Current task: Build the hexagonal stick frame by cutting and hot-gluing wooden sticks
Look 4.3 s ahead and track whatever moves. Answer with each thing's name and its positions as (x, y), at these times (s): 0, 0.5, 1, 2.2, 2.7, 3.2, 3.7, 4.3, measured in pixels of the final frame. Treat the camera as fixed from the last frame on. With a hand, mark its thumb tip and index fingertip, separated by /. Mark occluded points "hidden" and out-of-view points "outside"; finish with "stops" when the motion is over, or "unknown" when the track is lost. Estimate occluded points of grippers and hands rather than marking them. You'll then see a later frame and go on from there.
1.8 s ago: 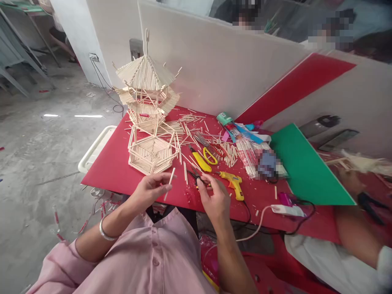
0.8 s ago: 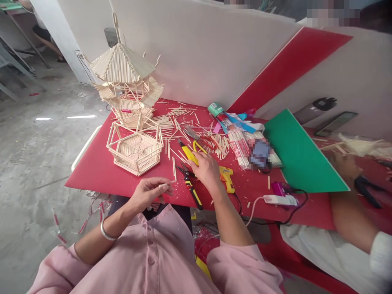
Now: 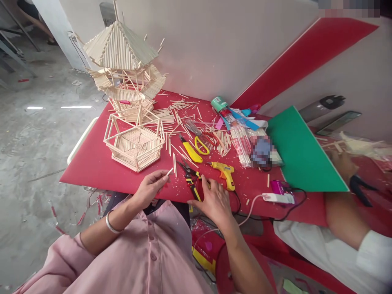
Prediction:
black and yellow cutting pliers: (191, 180) (194, 188) (183, 192) (194, 187) (188, 184) (180, 193) stops
short wooden stick: (167, 175) (168, 179) (167, 180) (169, 182) (163, 177) (160, 185) (148, 175) (135, 135)
left hand: (170, 176)/(171, 177) (171, 179)/(171, 180) (170, 181)/(169, 190) (173, 181)/(173, 186) (164, 179)/(170, 173) (163, 183)/(164, 185) (150, 179)/(150, 184) (127, 160)/(127, 164)
right hand: (189, 198)/(200, 176) (196, 204)/(194, 185) (189, 207)/(185, 182) (195, 198)/(198, 185) (183, 191)/(199, 176) (166, 182)/(162, 181) (149, 163)/(150, 165) (134, 136)/(137, 134)

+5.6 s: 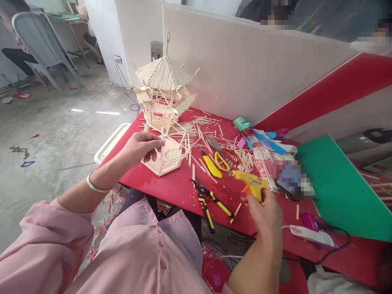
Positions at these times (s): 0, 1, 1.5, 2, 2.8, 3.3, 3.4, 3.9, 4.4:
yellow hot glue gun: (252, 182) (190, 151) (195, 143) (179, 148) (164, 142) stops
short wooden stick: (162, 140) (163, 151) hidden hidden (136, 146) stops
left hand: (170, 142)/(161, 147) (164, 144)/(161, 151) (154, 150)/(153, 154) (137, 136)/(133, 140) (137, 139)/(135, 144) stops
right hand: (247, 194)/(249, 187) (192, 159)/(197, 154) (190, 151)/(195, 152) (176, 156)/(185, 154) (166, 150)/(172, 148) stops

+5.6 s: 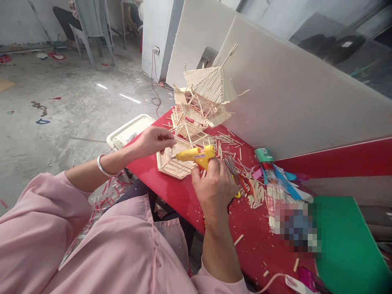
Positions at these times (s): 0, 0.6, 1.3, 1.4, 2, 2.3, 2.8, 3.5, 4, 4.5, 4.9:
yellow hot glue gun: (199, 155) (199, 155) (199, 155) (198, 154) (201, 156) (202, 156) (212, 156) (222, 144) stops
left hand: (175, 142)/(173, 146) (176, 143)/(173, 147) (176, 143)/(172, 146) (175, 143)/(171, 146) (179, 143)/(175, 147) (179, 144)/(177, 148) (180, 147)/(180, 150) (179, 151)/(178, 154) stops
right hand: (202, 164)/(206, 163) (204, 165)/(206, 161) (203, 165)/(205, 162) (202, 164)/(205, 160) (205, 166)/(206, 164) (205, 167)/(206, 166) (206, 165)/(216, 160) (219, 154)/(227, 146) (218, 155)/(224, 146) stops

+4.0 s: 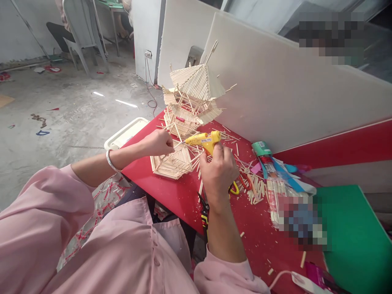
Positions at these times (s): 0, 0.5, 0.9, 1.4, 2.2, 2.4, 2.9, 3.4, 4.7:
yellow hot glue gun: (206, 140) (208, 140) (208, 140) (207, 141) (208, 142) (208, 143) (209, 147) (212, 156) (212, 184)
left hand: (169, 151)/(168, 154) (168, 150)/(166, 155) (169, 151)/(169, 155) (169, 151)/(168, 155) (171, 151)/(169, 154) (172, 151)/(169, 155) (172, 151)/(170, 154) (171, 150)/(170, 154) (176, 146)/(166, 152)
right hand: (208, 152)/(214, 143) (209, 152)/(215, 144) (209, 152)/(214, 144) (210, 153)/(214, 144) (209, 153)/(215, 145) (208, 154)/(215, 147) (207, 156)/(216, 150) (201, 163)/(207, 168) (187, 162)/(182, 156)

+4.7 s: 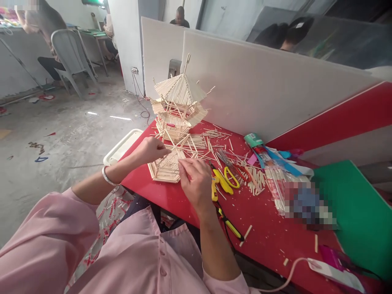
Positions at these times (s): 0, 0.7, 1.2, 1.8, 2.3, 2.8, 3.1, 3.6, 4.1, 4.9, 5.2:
hexagonal stick frame: (170, 163) (165, 153) (164, 155) (165, 157) (165, 157) (165, 158) (165, 158) (165, 158) (165, 157) (167, 157) (169, 158)
left hand: (169, 151)/(161, 158) (138, 140)/(149, 144) (145, 158)/(151, 161) (149, 162)/(153, 161) stops
right hand: (180, 164)/(176, 159) (182, 169)/(178, 160) (170, 173)/(171, 166) (174, 172)/(171, 166) (174, 162)/(175, 163) (174, 161)/(174, 162) (173, 161)/(174, 162) (173, 162)/(174, 162) (173, 161)/(174, 161) (191, 162)/(189, 158) (192, 179)/(191, 178)

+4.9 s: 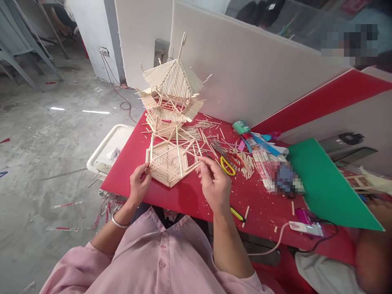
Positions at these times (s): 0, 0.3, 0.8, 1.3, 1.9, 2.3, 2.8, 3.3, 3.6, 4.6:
black and yellow cutting pliers: (235, 213) (235, 213) (235, 213) (235, 213) (235, 213) (222, 207) (225, 211) (233, 204) (248, 201) (248, 201)
yellow hot glue gun: (209, 172) (209, 172) (209, 172) (209, 172) (209, 172) (209, 172) (209, 172) (218, 168) (230, 177) (228, 177)
left hand: (150, 169)/(152, 165) (150, 168)/(152, 166) (149, 168)/(151, 166) (133, 173)/(135, 166) (161, 184)/(163, 180) (169, 183)/(169, 178) (219, 193)/(220, 194) (231, 187)/(223, 188) (243, 201)/(233, 199) (173, 191)/(176, 191)
right hand: (202, 164)/(197, 158) (202, 180)/(198, 177) (196, 191)/(191, 185) (211, 179)/(206, 175) (234, 202)/(229, 194) (221, 222)/(227, 197) (222, 223)/(227, 198) (230, 215)/(240, 200) (236, 224)/(242, 198) (227, 191)/(220, 188)

